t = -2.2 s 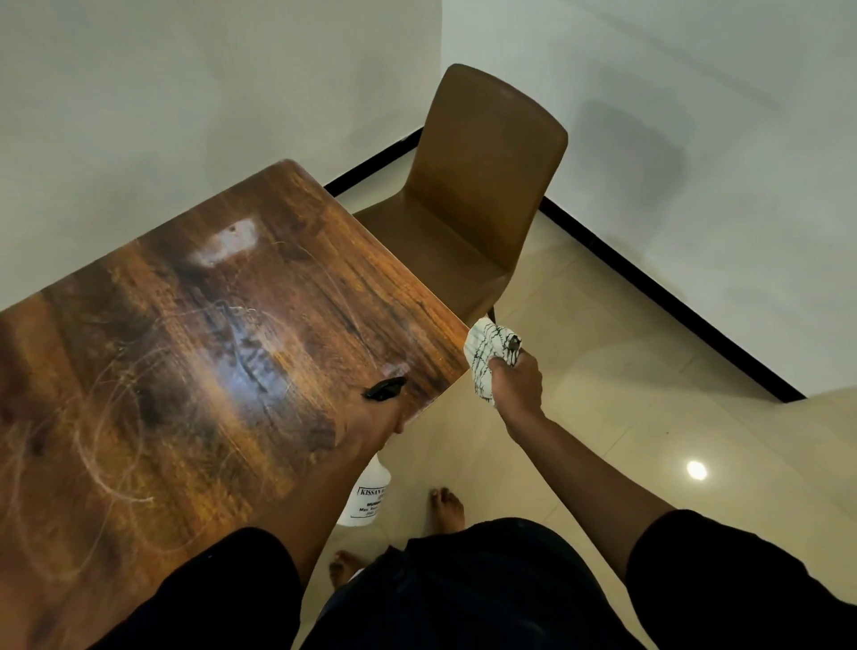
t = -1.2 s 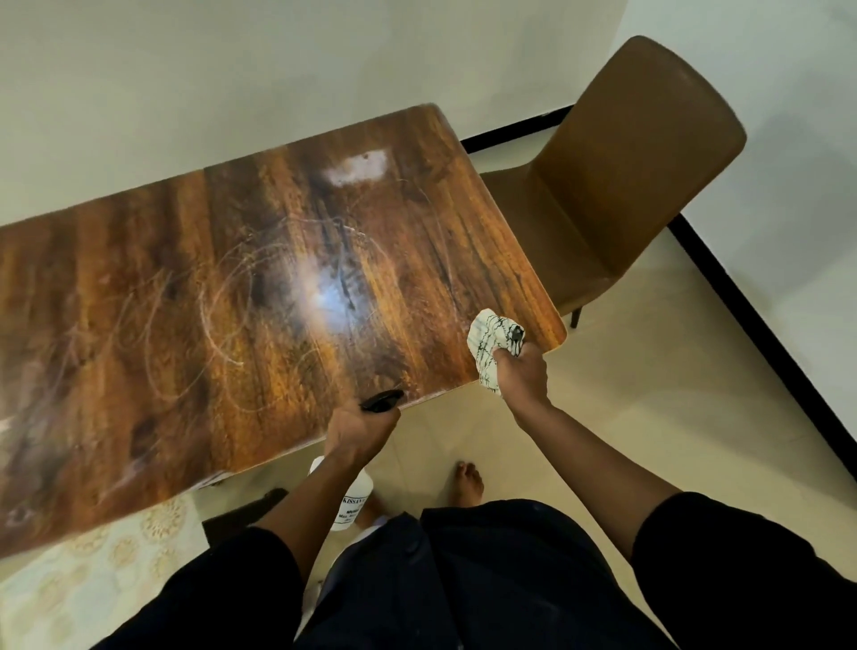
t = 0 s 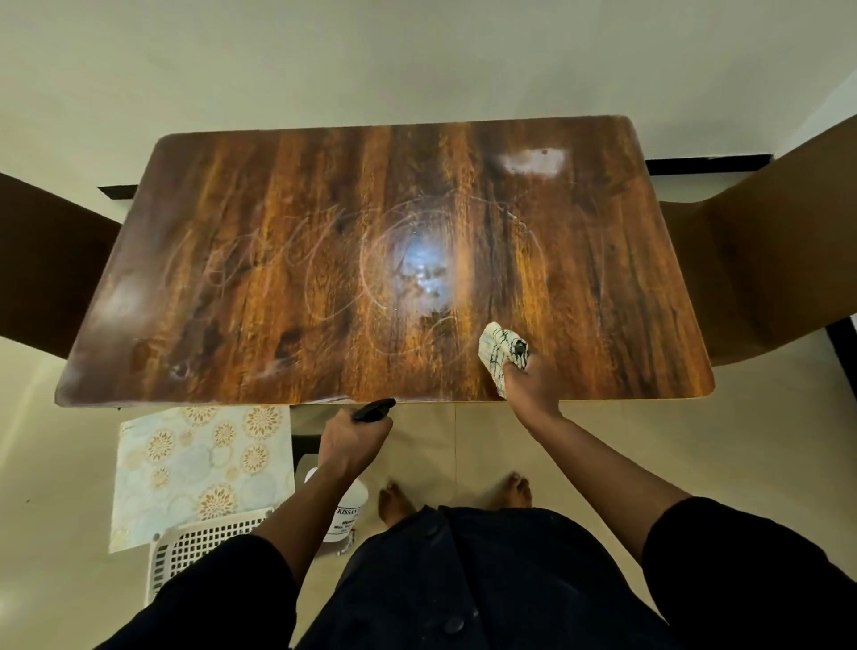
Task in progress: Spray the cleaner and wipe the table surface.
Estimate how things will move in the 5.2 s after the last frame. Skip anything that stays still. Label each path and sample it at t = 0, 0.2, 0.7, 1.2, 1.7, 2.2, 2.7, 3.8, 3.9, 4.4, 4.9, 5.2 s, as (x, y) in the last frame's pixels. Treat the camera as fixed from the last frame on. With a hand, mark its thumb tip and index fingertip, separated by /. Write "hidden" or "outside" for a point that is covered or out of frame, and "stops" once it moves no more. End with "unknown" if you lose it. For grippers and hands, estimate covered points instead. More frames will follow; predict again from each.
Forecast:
white spray bottle with black trigger: (348, 490) (342, 479) (320, 472) (364, 456) (430, 452) (492, 447) (523, 429) (494, 429) (490, 433) (440, 455) (374, 472) (343, 483)
folded checked cloth: (501, 352) (505, 339) (450, 370) (539, 370) (541, 374) (677, 369) (610, 374) (596, 333) (638, 326) (558, 358) (560, 364) (504, 373)
left hand: (386, 421)/(382, 438) (379, 417)/(376, 422) (367, 411)/(368, 409) (416, 406)/(421, 403) (481, 401)/(477, 407) (541, 398)/(538, 406) (575, 380)/(566, 388) (530, 374)/(528, 376) (526, 378)/(523, 384) (477, 394)/(474, 399) (416, 410)/(407, 412) (379, 422)/(381, 426)
right hand: (510, 365)/(506, 359) (511, 362)/(514, 330) (424, 400)/(426, 358) (520, 400)/(526, 364) (526, 403)/(522, 366) (655, 389)/(662, 356) (595, 403)/(590, 364) (593, 359)/(581, 326) (623, 350)/(622, 314) (547, 386)/(538, 349) (546, 395)/(544, 355) (484, 406)/(485, 363)

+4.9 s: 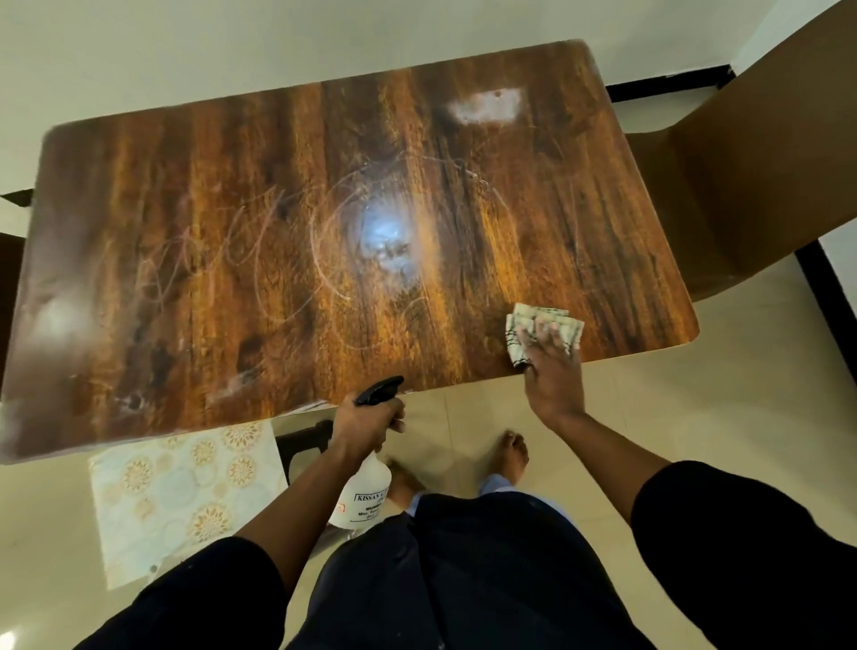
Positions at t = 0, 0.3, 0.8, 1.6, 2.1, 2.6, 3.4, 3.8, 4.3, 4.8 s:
white spray bottle with black trigger: (366, 480) (334, 497) (281, 518) (281, 541) (270, 537) (339, 501) (456, 453) (493, 419) (499, 366) (508, 344)
folded checked cloth: (542, 332) (486, 351) (350, 397) (349, 392) (326, 396) (519, 347) (556, 337) (671, 304) (622, 320) (653, 307)
left hand: (399, 407)/(391, 408) (362, 426)/(365, 429) (304, 441)/(310, 443) (294, 465)/(301, 473) (281, 458)/(288, 456) (362, 431)/(366, 432) (480, 383)/(480, 386) (531, 356)/(532, 360) (548, 312)/(554, 313) (556, 291)/(557, 302)
right hand: (533, 367)/(526, 325) (470, 388)/(465, 344) (368, 433)/(330, 407) (365, 427)/(330, 401) (348, 423)/(311, 405) (524, 381)/(505, 343) (572, 371)/(543, 336) (670, 334)/(657, 298) (616, 356)/(601, 325) (637, 338)/(636, 302)

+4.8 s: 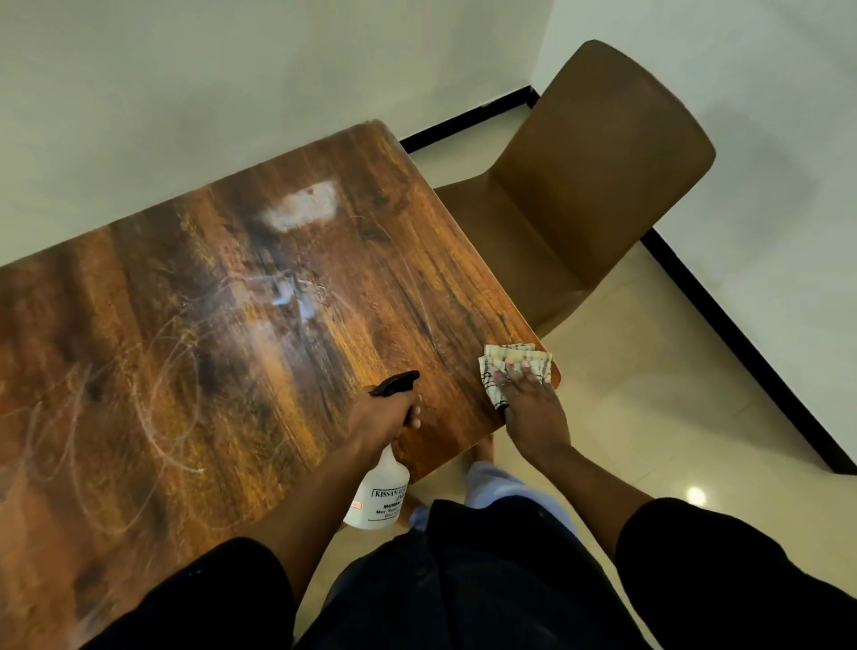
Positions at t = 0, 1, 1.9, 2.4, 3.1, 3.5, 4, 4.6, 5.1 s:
white spray bottle with black trigger: (382, 476) (433, 384) (437, 389) (449, 377) (446, 391) (445, 384) (411, 357) (396, 352) (391, 360)
folded checked cloth: (513, 371) (470, 271) (451, 225) (506, 298) (484, 275) (466, 274) (419, 223) (444, 317) (438, 230)
left hand: (414, 398)/(418, 409) (420, 319)/(429, 324) (418, 323)/(426, 328) (439, 309)/(447, 317) (431, 323)/(438, 330) (430, 318)/(439, 325) (398, 295)/(405, 298) (383, 291)/(391, 296) (385, 296)/(392, 301)
right hand: (509, 408)/(498, 369) (479, 304)/(459, 282) (453, 251)/(438, 230) (514, 330)/(501, 305) (491, 310)/(476, 285) (479, 305)/(458, 283) (420, 253)/(405, 232) (459, 351)/(435, 327) (436, 258)/(426, 232)

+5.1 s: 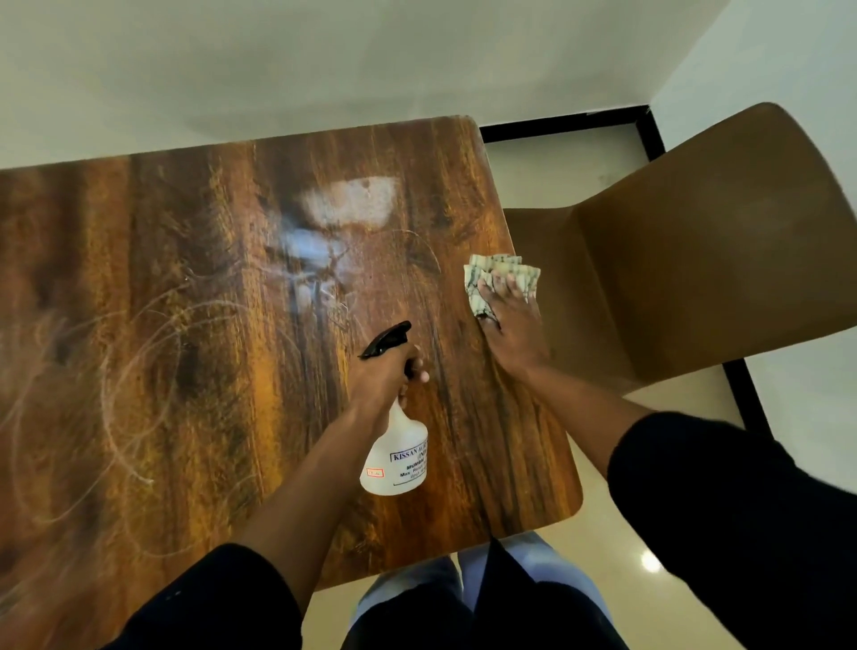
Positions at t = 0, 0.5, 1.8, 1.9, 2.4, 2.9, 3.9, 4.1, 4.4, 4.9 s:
white spray bottle with black trigger: (396, 436) (398, 402) (420, 311) (422, 311) (426, 303) (431, 293) (407, 277) (399, 282) (401, 283) (386, 316)
folded checked cloth: (499, 283) (517, 355) (494, 214) (484, 183) (499, 223) (483, 134) (468, 113) (425, 117) (406, 122) (434, 132)
left hand: (413, 354)/(419, 362) (417, 320)/(422, 328) (435, 240)/(439, 249) (435, 240)/(440, 245) (438, 233)/(443, 237) (441, 223)/(445, 229) (406, 206)/(413, 212) (397, 209)/(401, 214) (395, 213)/(397, 203) (380, 238)/(384, 244)
right hand: (486, 316)/(485, 280) (503, 390)/(504, 351) (482, 246)/(481, 213) (473, 212)/(472, 180) (485, 256)/(485, 225) (469, 159)/(469, 133) (448, 138)/(455, 110) (404, 144)/(407, 113) (390, 150)/(390, 121) (415, 162)/(412, 133)

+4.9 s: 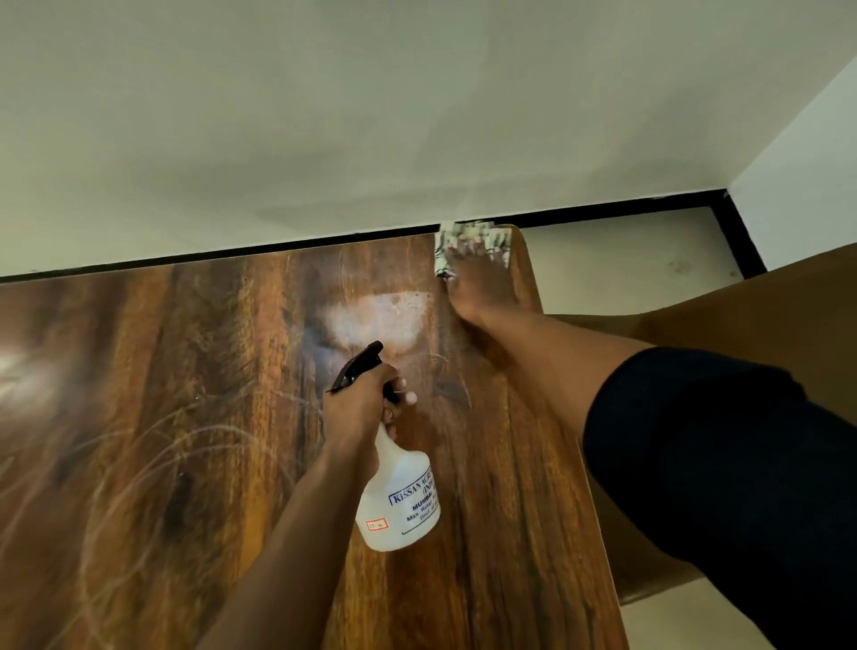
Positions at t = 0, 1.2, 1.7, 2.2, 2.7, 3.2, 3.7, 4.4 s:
white spray bottle with black trigger: (394, 474) (261, 461) (261, 453) (237, 463) (265, 492) (251, 540) (240, 499) (156, 463)
folded checked cloth: (471, 247) (321, 274) (440, 234) (282, 268) (459, 282) (304, 343) (456, 306) (225, 315)
left hand: (395, 376)/(401, 381) (278, 363)/(283, 368) (275, 365)/(280, 373) (248, 372)/(253, 376) (276, 394)/(281, 401) (258, 426)/(266, 434) (236, 395)/(236, 368) (171, 367)/(176, 379)
right hand: (449, 278)/(448, 246) (309, 305)/(303, 271) (429, 257)/(436, 226) (277, 299)/(266, 264) (449, 315)/(450, 279) (294, 380)/(284, 341) (443, 339)/(445, 302) (218, 352)/(210, 313)

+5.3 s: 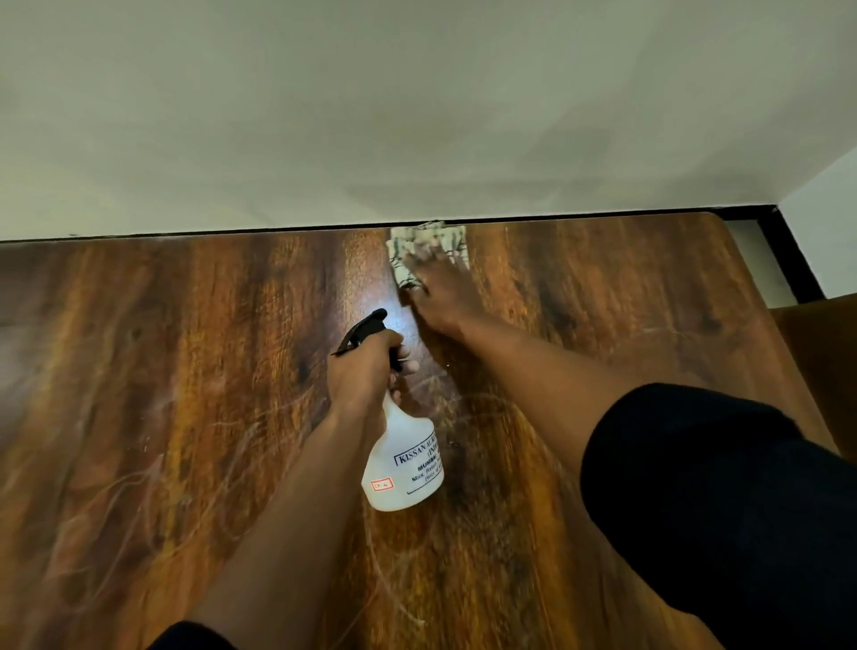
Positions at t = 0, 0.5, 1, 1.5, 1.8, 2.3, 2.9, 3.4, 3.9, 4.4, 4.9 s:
white spray bottle with black trigger: (399, 438) (376, 426) (375, 436) (358, 458) (339, 453) (276, 445) (217, 445) (201, 438) (206, 432) (222, 426) (155, 462)
folded checked cloth: (426, 251) (542, 232) (399, 270) (537, 220) (455, 249) (406, 257) (340, 251) (358, 229) (297, 265) (429, 234) (273, 302)
left hand: (398, 344)/(404, 349) (376, 331)/(379, 329) (374, 326)/(356, 327) (347, 341)/(345, 350) (326, 345)/(328, 351) (279, 336)/(285, 338) (215, 309)/(240, 339) (196, 305)/(220, 335) (196, 295)/(221, 326) (218, 292)/(242, 321) (131, 318)/(172, 350)
right hand: (416, 283)/(408, 245) (526, 259)/(527, 230) (397, 307)/(382, 271) (532, 249)/(526, 219) (450, 281)/(437, 246) (408, 290)/(394, 259) (331, 283)/(319, 246) (356, 258)/(348, 225) (297, 304)/(283, 267) (408, 262)/(414, 230) (289, 339)/(270, 302)

